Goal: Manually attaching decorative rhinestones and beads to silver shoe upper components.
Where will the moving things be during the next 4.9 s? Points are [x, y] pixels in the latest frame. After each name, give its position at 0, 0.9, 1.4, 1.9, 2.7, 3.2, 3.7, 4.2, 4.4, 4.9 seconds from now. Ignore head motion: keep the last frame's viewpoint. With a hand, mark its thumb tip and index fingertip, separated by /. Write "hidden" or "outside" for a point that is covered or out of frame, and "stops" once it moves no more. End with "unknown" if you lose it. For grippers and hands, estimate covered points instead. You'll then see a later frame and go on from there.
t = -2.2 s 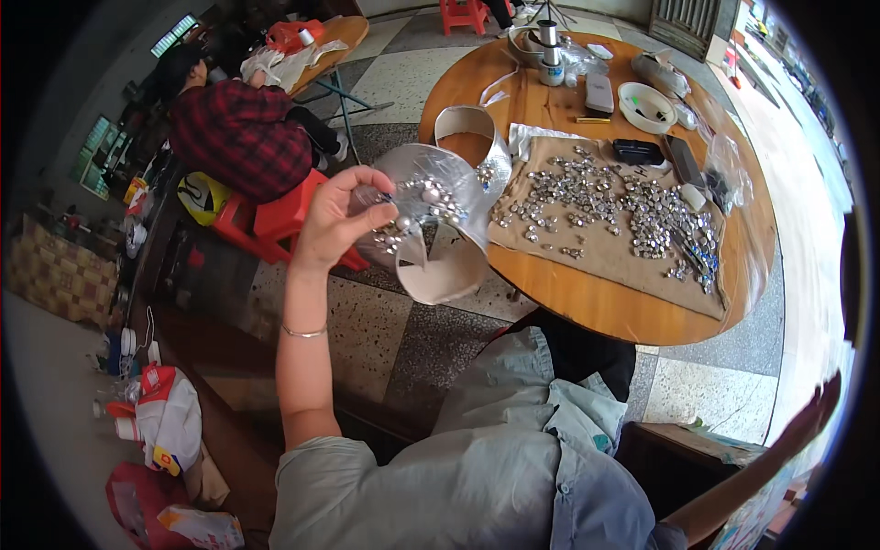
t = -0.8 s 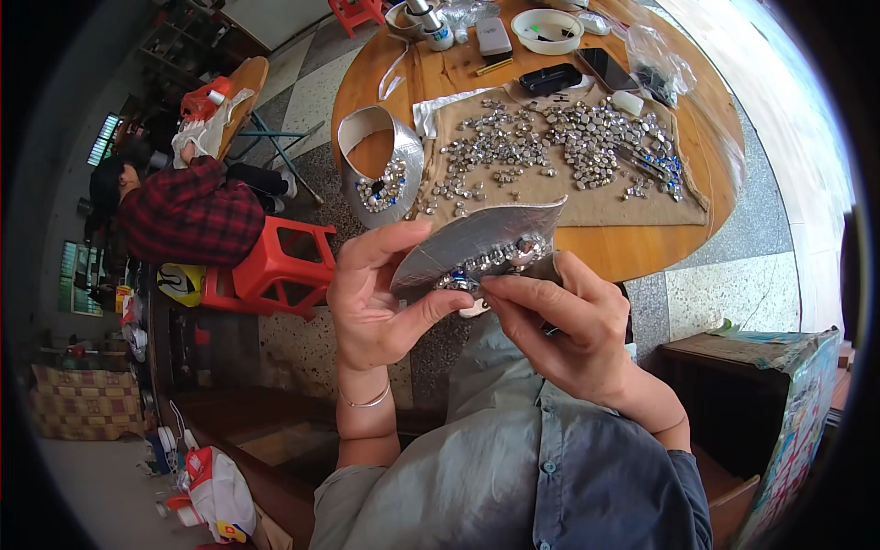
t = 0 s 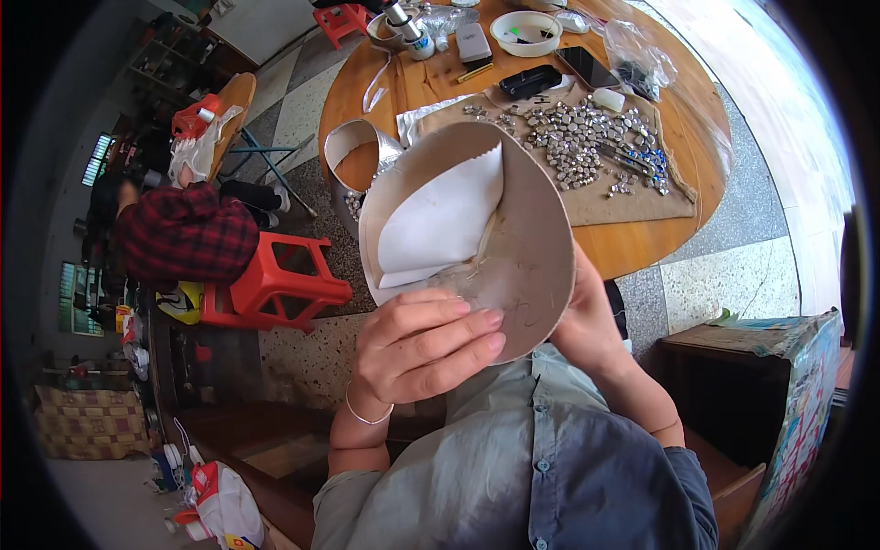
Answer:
silver beaded shoe upper: [467, 236] [399, 290] [301, 287] [302, 320] [479, 275] [483, 282] [476, 297] [486, 299] [485, 312] [476, 323]
left hand: [484, 338]/[497, 331] [368, 272]/[354, 213] [263, 274]/[261, 232] [295, 312]/[290, 238] [418, 300]/[414, 250] [431, 279]/[398, 240] [446, 285]/[410, 248] [467, 291]/[442, 245] [447, 287]/[462, 260] [428, 292]/[454, 277]
right hand: [539, 270]/[536, 250] [779, 167]/[774, 157] unknown

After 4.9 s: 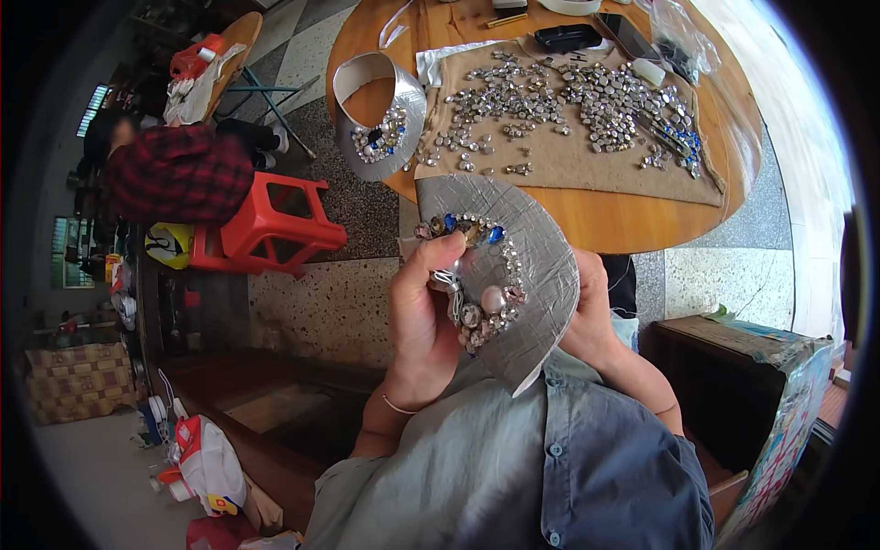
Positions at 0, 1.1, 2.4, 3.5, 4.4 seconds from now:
silver beaded shoe upper: [498, 278] [514, 264] [519, 283] [537, 285] [505, 268]
left hand: [447, 237]/[476, 223] [481, 248]/[461, 195] [464, 244]/[505, 235] [493, 246]/[516, 242] [523, 267]/[451, 185]
right hand: [523, 282]/[513, 258] [520, 295]/[529, 262] [529, 284]/[517, 258] [525, 289]/[526, 254] [584, 242]/[592, 227]

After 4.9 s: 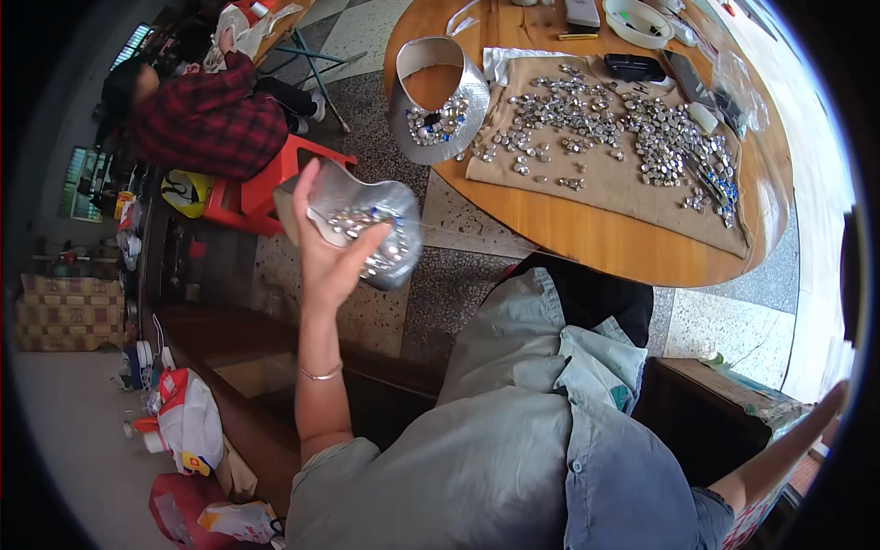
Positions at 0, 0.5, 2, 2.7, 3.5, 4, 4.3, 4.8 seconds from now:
silver beaded shoe upper: [360, 227] [419, 180] [642, 280] [640, 283] [660, 301] [637, 290] [651, 289] [668, 265]
sewing needle with white thread: hidden hidden [690, 249] [697, 253] [710, 250] [709, 247] [710, 247] [676, 261]
left hand: [387, 227]/[322, 162] [434, 155]/[348, 89] [646, 222]/[641, 206] [638, 226]/[641, 222] [653, 219]/[663, 222] [632, 207]/[645, 215] [650, 214]/[656, 211] [685, 286]/[642, 141]

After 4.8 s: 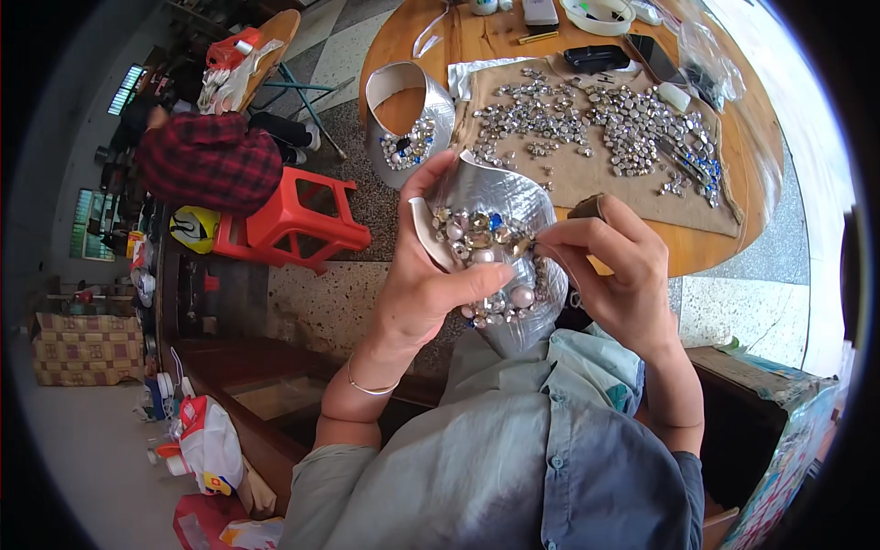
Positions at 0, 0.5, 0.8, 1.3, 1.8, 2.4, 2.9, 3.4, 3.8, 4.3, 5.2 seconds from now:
silver beaded shoe upper: [495, 250] [502, 254] [501, 245] [502, 228] [489, 228] [377, 211] [256, 251] [355, 208] [478, 205] [473, 212] [516, 228]
sewing needle with white thread: [533, 243] [547, 251] [548, 213] [549, 212] hidden hidden hidden hidden [516, 224] [507, 224] [584, 175]
left hand: [509, 267]/[451, 153] [518, 268]/[478, 160] [533, 254]/[477, 158] [547, 247]/[465, 150] [553, 271]/[431, 168] [448, 196]/[337, 176] [257, 224]/[205, 258] [339, 210]/[269, 208] [501, 239]/[368, 191] [501, 238]/[365, 202] [466, 216]/[411, 161]
right hand: [562, 249]/[557, 237] [564, 254]/[567, 247] [589, 252]/[570, 220] [571, 255]/[562, 220] [547, 278]/[541, 265] [710, 454]/[746, 383] unknown

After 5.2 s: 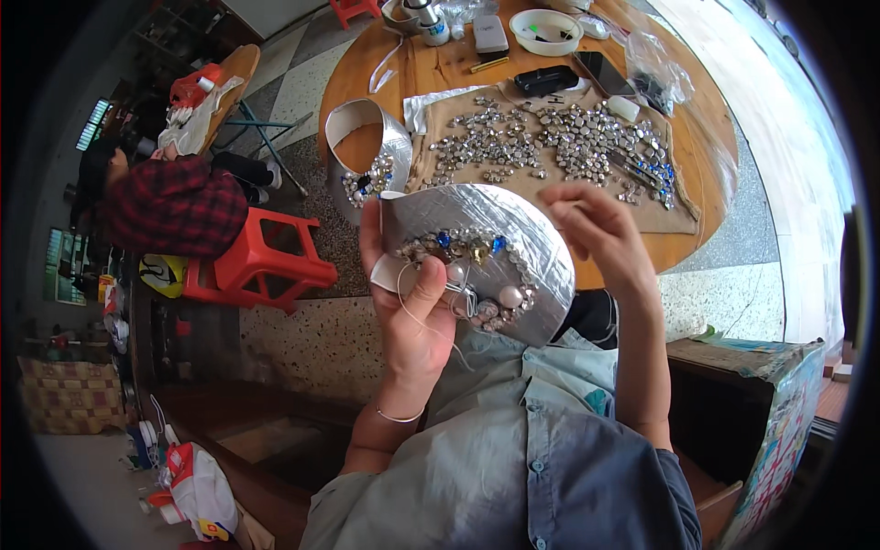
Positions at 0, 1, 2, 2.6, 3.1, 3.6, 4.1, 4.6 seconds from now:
silver beaded shoe upper: [478, 261] [514, 253] [346, 254] [494, 286] [484, 288] [493, 288] [484, 287] [480, 291]
left hand: [430, 255]/[375, 204] [488, 246]/[432, 180] [304, 240]/[293, 214] [427, 239]/[463, 225] [423, 257]/[468, 239] [451, 262]/[466, 248] [501, 316]/[484, 251] [495, 314]/[474, 256]
right hand: [562, 210]/[549, 189] [537, 236]/[521, 213] [805, 271]/[804, 254] [546, 243]/[536, 252] [529, 247]/[522, 256] [536, 244]/[539, 248] [525, 253]/[527, 250] [528, 298]/[515, 280]

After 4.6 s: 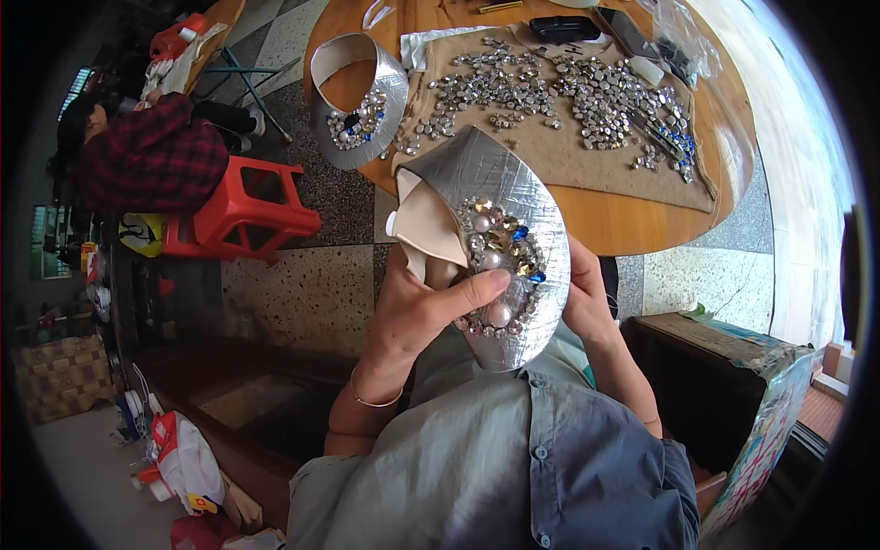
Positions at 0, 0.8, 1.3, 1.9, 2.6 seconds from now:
silver beaded shoe upper: [488, 247] [494, 251] [499, 257] [499, 256] [459, 242]
left hand: [504, 276]/[482, 205] [506, 281]/[486, 206] [508, 277]/[500, 214] [515, 292]/[505, 221] [485, 278]/[467, 223]
right hand: [537, 258]/[523, 236] [523, 295]/[521, 271] [532, 293]/[523, 279] [526, 304]/[523, 267] [582, 235]/[578, 214]

